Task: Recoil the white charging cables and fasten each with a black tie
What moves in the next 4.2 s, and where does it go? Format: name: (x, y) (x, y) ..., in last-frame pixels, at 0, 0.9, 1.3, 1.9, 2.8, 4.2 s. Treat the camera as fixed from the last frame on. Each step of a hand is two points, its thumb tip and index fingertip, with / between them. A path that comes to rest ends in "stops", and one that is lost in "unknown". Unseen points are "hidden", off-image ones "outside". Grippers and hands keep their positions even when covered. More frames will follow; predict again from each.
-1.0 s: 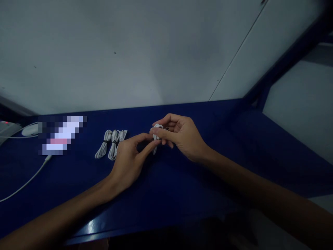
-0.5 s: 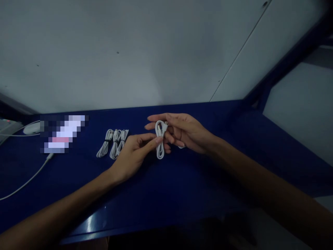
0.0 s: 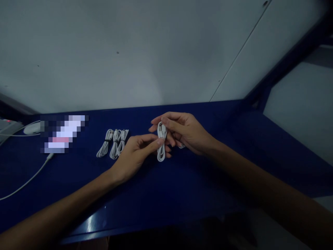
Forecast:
coiled white charging cable: (162, 141) (160, 136) (187, 114) (191, 130) (192, 131) hidden
coiled white charging cable: (123, 140) (123, 140) (123, 140) (123, 140) (123, 140) (130, 140)
black twist tie: (123, 140) (123, 140) (123, 140) (123, 140) (123, 140) (129, 140)
left hand: (166, 138)/(174, 145) (164, 136)/(173, 145) (166, 139)/(176, 143) (168, 142)/(176, 145) (168, 143)/(176, 145) (134, 141)/(126, 145)
right hand: (160, 118)/(152, 124) (158, 128)/(151, 122) (180, 106)/(180, 110) (182, 123)/(185, 123) (185, 123)/(185, 123) (169, 126)/(166, 130)

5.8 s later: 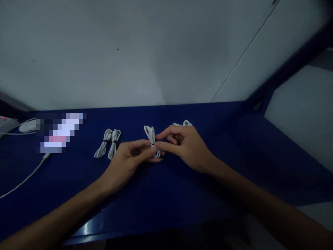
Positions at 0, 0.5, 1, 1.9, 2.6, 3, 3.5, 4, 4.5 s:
coiled white charging cable: (152, 142) (151, 141) (150, 140) (149, 139) (148, 138) (150, 143) (154, 150) (147, 139) (151, 145)
black twist tie: (153, 144) (152, 142) (153, 142) (156, 140) (155, 141) (157, 142) (161, 149) (154, 139) (157, 144)
left hand: (160, 148)/(166, 146) (160, 150)/(157, 151) (151, 139)/(160, 142) (153, 141)/(160, 138) (153, 145)/(153, 142) (156, 147)/(160, 143) (159, 155)/(162, 156) (152, 141)/(158, 137) (156, 147)/(162, 143)
right hand: (155, 146)/(156, 143) (156, 145)/(159, 146) (159, 142)/(161, 144) (163, 139)/(165, 142) (159, 141)/(161, 143) (160, 141)/(162, 142) (164, 145)/(163, 147) (163, 139)/(163, 143) (165, 135)/(163, 137)

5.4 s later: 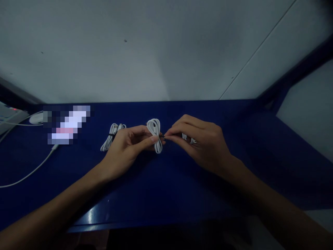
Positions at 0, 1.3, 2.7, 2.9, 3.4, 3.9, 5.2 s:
left hand: (162, 139)/(166, 138) (162, 141)/(166, 138) (159, 142)/(162, 136) (159, 142)/(162, 136) (163, 140)/(163, 144) (161, 144)/(165, 140) (162, 140)/(159, 141)
right hand: (168, 135)/(167, 138) (170, 131)/(168, 136) (163, 140)/(164, 141) (163, 140)/(163, 140) (170, 139)/(164, 145) (166, 136)/(166, 143) (168, 138)/(166, 136)

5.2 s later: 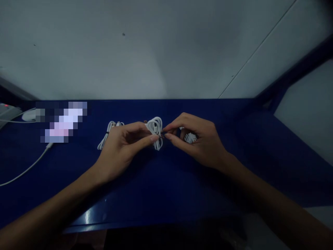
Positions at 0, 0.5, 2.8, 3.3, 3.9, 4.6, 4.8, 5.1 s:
coiled white charging cable: (156, 133) (157, 134) (158, 136) (152, 134) (140, 128) (146, 135) (150, 134) (158, 139)
left hand: (161, 138)/(158, 139) (160, 139)/(160, 142) (164, 142)/(161, 144) (157, 133)/(163, 133) (146, 125)/(152, 122) (148, 126)/(154, 125) (150, 125)/(155, 117) (155, 128)/(163, 118)
right hand: (167, 136)/(165, 134) (163, 137)/(164, 137) (182, 150)/(183, 140) (168, 153)/(163, 156) (166, 147)/(165, 149) (161, 126)/(161, 132) (154, 128)/(156, 132) (159, 130)/(159, 138)

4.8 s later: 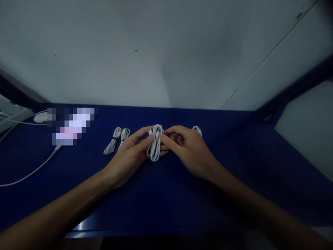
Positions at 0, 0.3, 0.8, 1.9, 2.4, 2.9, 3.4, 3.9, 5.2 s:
coiled white charging cable: (156, 142) (163, 148) (163, 147) (161, 148) (165, 156) (168, 154) (168, 151) (167, 149) (168, 147)
left hand: (157, 135)/(162, 126) (162, 137)/(169, 128) (166, 144)/(172, 137) (164, 147)/(161, 139) (169, 159)/(163, 148) (167, 151)/(168, 147) (168, 152)/(167, 143) (166, 148)/(158, 148) (167, 146)/(169, 140)
right hand: (160, 137)/(161, 141) (165, 140)/(165, 147) (170, 138)/(167, 141) (166, 146)/(164, 149) (160, 151)/(163, 161) (166, 142)/(166, 155) (174, 138)/(159, 142) (173, 138)/(160, 138) (177, 133)/(164, 135)

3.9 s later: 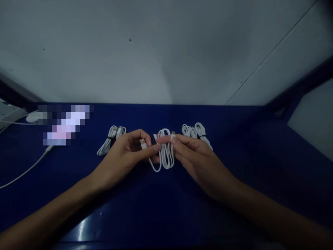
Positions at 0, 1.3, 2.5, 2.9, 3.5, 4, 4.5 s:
left hand: (164, 148)/(154, 148) (164, 146)/(166, 140) (163, 144)/(165, 139) (163, 145)/(168, 140) (161, 143)/(168, 141) (166, 148)/(167, 143) (160, 139)/(167, 138)
right hand: (170, 137)/(156, 137) (175, 131)/(161, 133) (170, 136)/(170, 142) (170, 139)/(169, 136) (170, 141)/(168, 141) (165, 146)/(171, 135) (169, 139)/(166, 138)

